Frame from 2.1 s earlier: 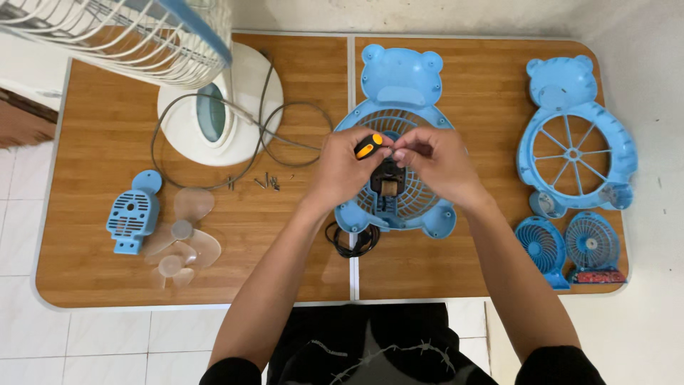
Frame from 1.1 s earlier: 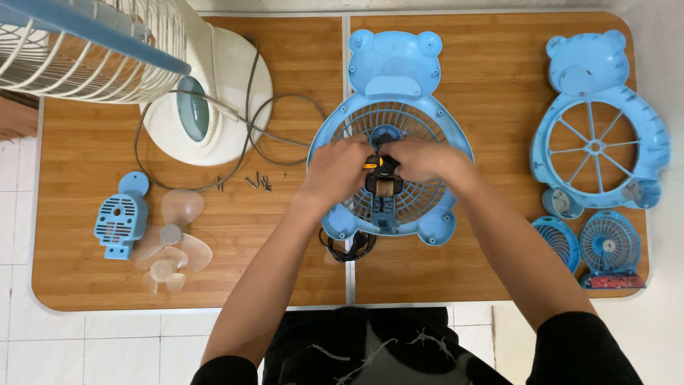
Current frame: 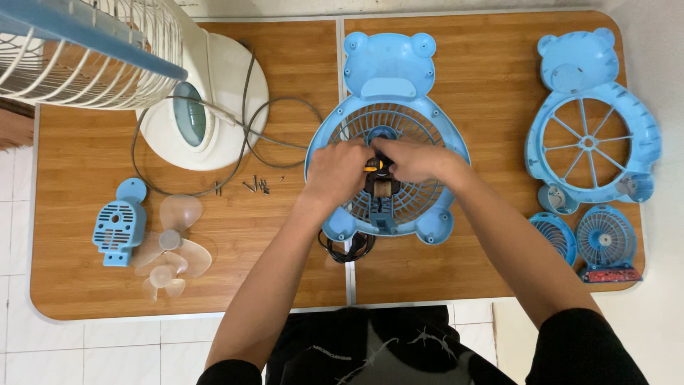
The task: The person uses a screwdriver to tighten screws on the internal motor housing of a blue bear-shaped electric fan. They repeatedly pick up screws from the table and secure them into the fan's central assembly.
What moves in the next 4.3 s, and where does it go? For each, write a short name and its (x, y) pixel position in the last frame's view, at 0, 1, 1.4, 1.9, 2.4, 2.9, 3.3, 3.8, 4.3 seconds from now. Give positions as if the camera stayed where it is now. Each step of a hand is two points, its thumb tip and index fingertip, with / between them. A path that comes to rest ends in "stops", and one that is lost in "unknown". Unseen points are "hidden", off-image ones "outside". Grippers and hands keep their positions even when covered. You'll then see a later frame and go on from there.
black and orange screwdriver: (373, 167) (375, 163) (374, 167) (376, 165) (372, 167) (375, 167) (369, 163) (365, 143) (366, 154)
left hand: (360, 166)/(366, 164) (361, 165)/(365, 161) (364, 171)/(363, 163) (362, 167)/(364, 162) (358, 170)/(362, 162) (363, 172)/(365, 164) (361, 171)/(367, 157) (368, 157)/(366, 127) (368, 160)/(366, 141)

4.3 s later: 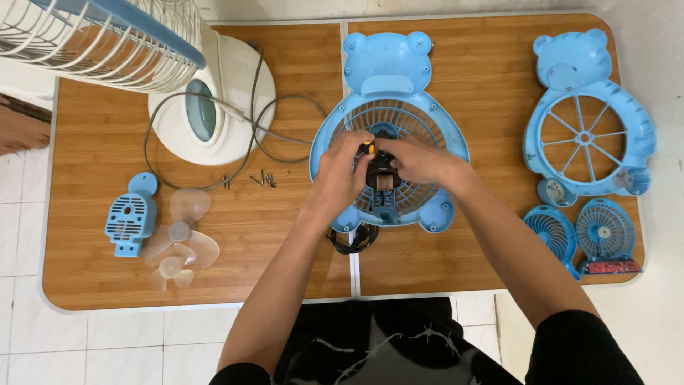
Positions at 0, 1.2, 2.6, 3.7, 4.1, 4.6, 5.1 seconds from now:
left hand: (371, 155)/(369, 136) (383, 150)/(377, 130) (384, 153)/(377, 139) (380, 149)/(381, 134) (372, 146)/(376, 134) (383, 147)/(371, 130) (380, 152)/(364, 110)
right hand: (396, 164)/(370, 148) (396, 165)/(371, 146) (396, 165)/(375, 151) (398, 165)/(376, 152) (399, 164)/(373, 148) (402, 144)/(389, 129) (388, 148)/(372, 144)

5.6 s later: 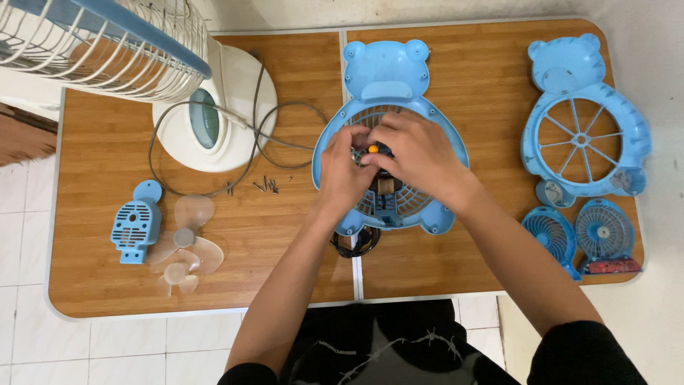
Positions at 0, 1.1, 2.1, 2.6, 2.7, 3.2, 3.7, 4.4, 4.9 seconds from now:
left hand: (376, 156)/(365, 128) (378, 162)/(377, 143) (380, 161)/(377, 135) (379, 161)/(371, 147) (378, 162)/(375, 145) (382, 158)/(369, 142) (380, 166)/(375, 147) stops
right hand: (367, 161)/(373, 147) (380, 157)/(377, 148) (379, 156)/(380, 147) (378, 157)/(374, 146) (380, 155)/(370, 146) (370, 159)/(385, 147) (384, 155)/(372, 149) (373, 159)/(385, 149) (379, 159)/(374, 152)

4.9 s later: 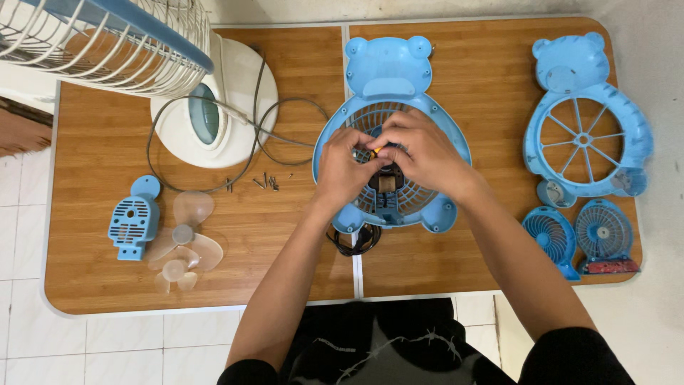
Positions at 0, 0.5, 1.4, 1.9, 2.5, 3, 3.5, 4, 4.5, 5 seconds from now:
black and orange screwdriver: (376, 151) (378, 146) (378, 146) (377, 148) (376, 148) (374, 146) (374, 145) (385, 136) (412, 138) (410, 141)
left hand: (386, 159)/(373, 146) (379, 155)/(375, 142) (379, 157)/(375, 139) (382, 157)/(370, 142) (381, 157)/(370, 146) (383, 154)/(369, 143) (376, 154)/(368, 146) (388, 147)/(379, 134) (415, 151)/(406, 134) (412, 151)/(403, 135)
right hand: (380, 156)/(376, 149) (368, 154)/(386, 144) (376, 152)/(383, 145) (378, 154)/(381, 148) (377, 155)/(374, 146) (375, 152)/(374, 143) (374, 148)/(375, 143) (386, 147)/(381, 128) (413, 146)/(407, 128) (410, 146)/(405, 132)

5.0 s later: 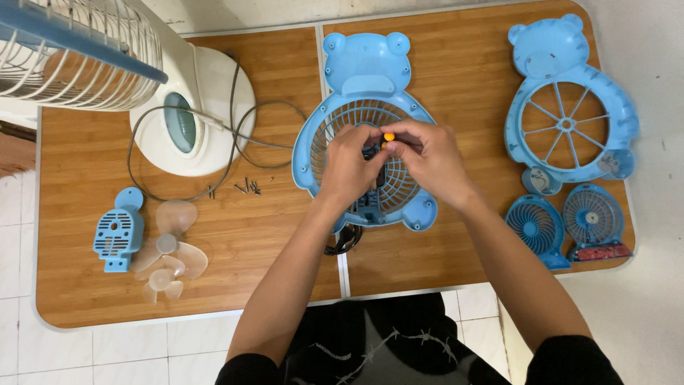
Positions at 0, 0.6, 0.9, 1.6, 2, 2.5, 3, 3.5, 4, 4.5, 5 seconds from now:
left hand: (391, 149)/(380, 134) (389, 149)/(383, 135) (387, 150)/(380, 138) (394, 152)/(379, 138) (386, 157)/(385, 137) (393, 153)/(386, 140) (391, 161)/(394, 143) (392, 154)/(388, 137) (396, 152)/(386, 135) (388, 160)/(389, 142) (389, 153)/(378, 142)
right hand: (388, 145)/(383, 131) (388, 144)/(387, 132) (379, 146)/(390, 136) (385, 147)/(403, 139) (393, 151)/(382, 139) (383, 151)/(405, 141) (393, 151)/(386, 142) (389, 153)/(393, 139) (389, 152)/(401, 142) (396, 149)/(384, 142) (386, 152)/(400, 143)

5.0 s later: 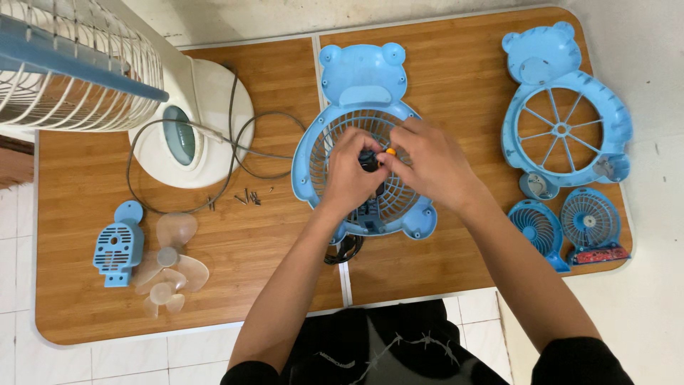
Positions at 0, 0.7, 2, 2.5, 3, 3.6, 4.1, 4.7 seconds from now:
left hand: (387, 161)/(375, 150) (397, 162)/(381, 146) (391, 166)/(381, 154) (395, 172)/(385, 150) (393, 166)/(392, 154) (394, 168)/(392, 151) (389, 159)/(378, 151) (391, 165)/(387, 150)

